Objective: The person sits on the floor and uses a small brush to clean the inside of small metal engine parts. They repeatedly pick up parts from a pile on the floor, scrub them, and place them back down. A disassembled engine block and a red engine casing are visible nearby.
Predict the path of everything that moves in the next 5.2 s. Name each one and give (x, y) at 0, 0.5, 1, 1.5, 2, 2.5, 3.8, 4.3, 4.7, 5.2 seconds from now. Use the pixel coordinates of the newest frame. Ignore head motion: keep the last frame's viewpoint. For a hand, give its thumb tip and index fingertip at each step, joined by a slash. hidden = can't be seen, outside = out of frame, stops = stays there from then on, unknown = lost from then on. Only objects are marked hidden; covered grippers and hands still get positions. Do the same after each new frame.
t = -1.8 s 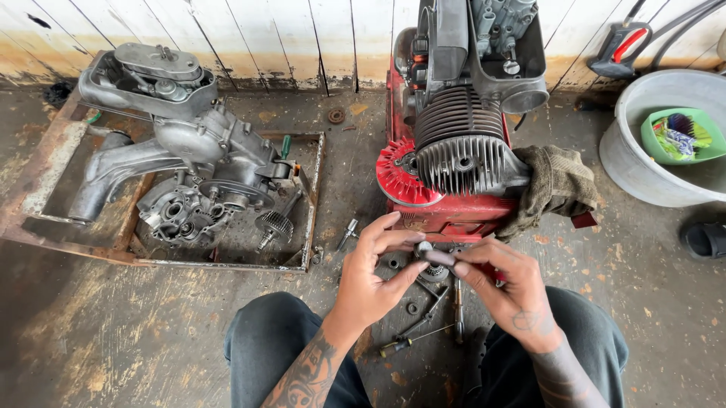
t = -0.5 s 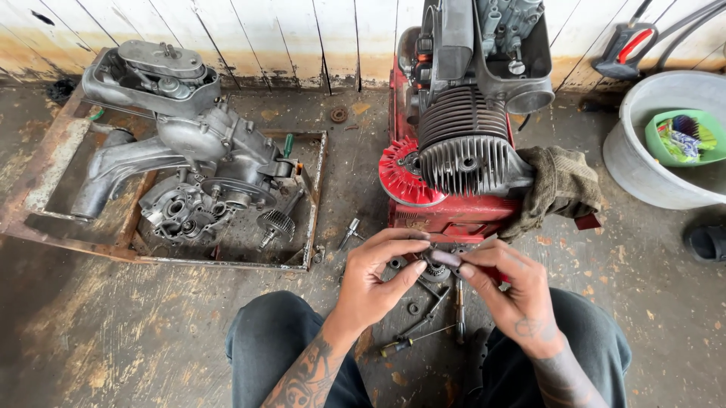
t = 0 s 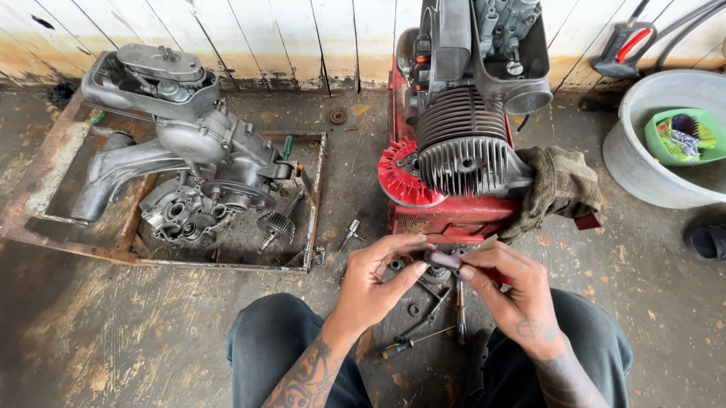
left hand: (424, 272)/(424, 239) (426, 272)/(427, 242) (416, 266)/(429, 246) (412, 263)/(422, 240) (407, 257)/(408, 242) (404, 254)/(408, 236) (422, 269)/(417, 232) (428, 274)/(423, 229) (431, 277)/(420, 232) (435, 281)/(423, 235)

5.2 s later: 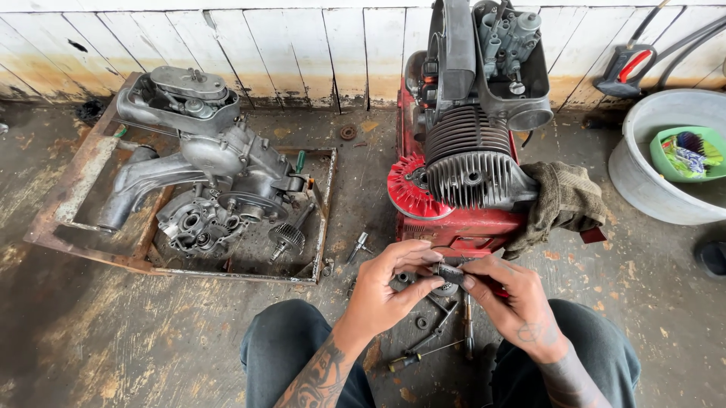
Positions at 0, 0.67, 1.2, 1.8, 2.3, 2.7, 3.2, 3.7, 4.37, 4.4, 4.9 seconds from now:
small red-handled brush: (490, 288) (483, 282) (478, 275) (463, 274) (473, 282) (479, 304) (462, 314) (428, 329) (397, 303) (398, 304) (391, 301)
small metal coil spring: (436, 269) (428, 256) (428, 256) (423, 257) (442, 284) (458, 313) (447, 323) (404, 324) (375, 291) stops
left hand: (439, 288)/(428, 242) (428, 274)/(419, 240) (418, 264)/(420, 242) (432, 255)/(430, 238) (435, 274)/(440, 259) (446, 306)/(452, 293) (301, 294)/(306, 267) (320, 298)/(324, 287) (345, 299)/(345, 279) stops
right hand: (467, 286)/(464, 273) (463, 280)/(457, 268) (459, 279)/(453, 262) (453, 271)/(451, 260) (454, 278)/(461, 283) (449, 301)/(455, 307) (457, 327)/(461, 328) (424, 341)/(430, 340) (391, 307)/(395, 314) stops

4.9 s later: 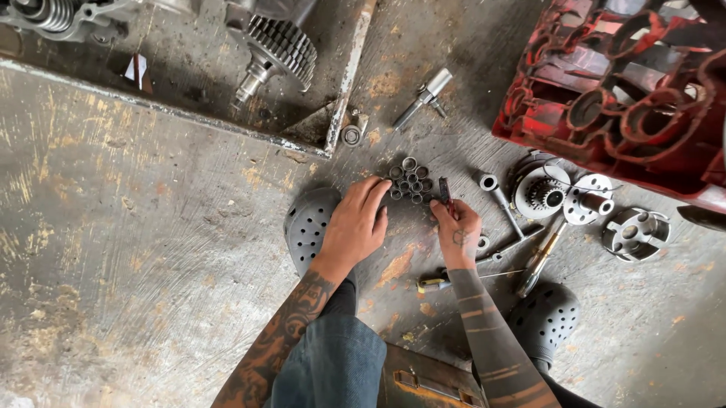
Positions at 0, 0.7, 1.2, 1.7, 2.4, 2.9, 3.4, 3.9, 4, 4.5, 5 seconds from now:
small red-handled brush: (448, 207) (444, 207) (447, 208) (453, 209) (459, 202) (458, 201) (461, 213) (464, 225) stops
left hand: (382, 205)/(391, 182) (381, 205)/(391, 182) (379, 205)/(387, 177) (381, 206)/(388, 178) (380, 210)/(394, 166) (378, 220)/(382, 162) (371, 217)/(382, 167) (371, 210)/(386, 166) (372, 210)/(386, 167) (373, 194)/(385, 172) (377, 190)/(386, 172)
right hand: (436, 203)/(436, 210) (433, 204)/(434, 210) (435, 207)/(436, 209) (438, 207)/(440, 209) (448, 207)/(453, 199) (453, 211)/(465, 180) (437, 186)/(427, 155) (435, 178)/(412, 160) (433, 176)/(408, 158) (427, 182)/(406, 166) (428, 181)/(410, 165)

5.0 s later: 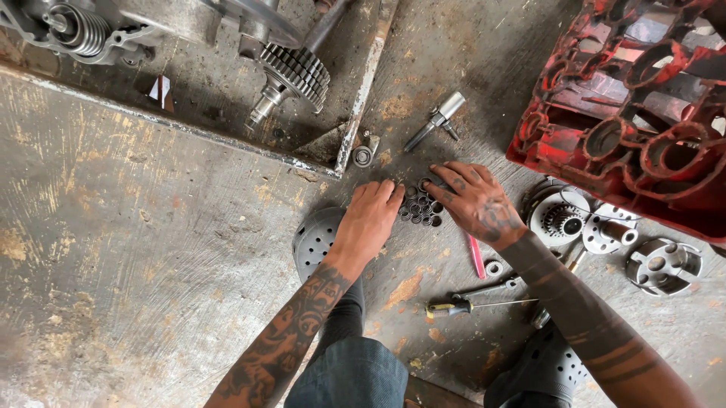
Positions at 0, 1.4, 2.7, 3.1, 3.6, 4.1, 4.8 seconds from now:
right hand: (442, 198)/(424, 182) (445, 238)/(464, 209) (440, 229)/(451, 213) (442, 229)/(456, 206) (439, 231)/(453, 207) stops

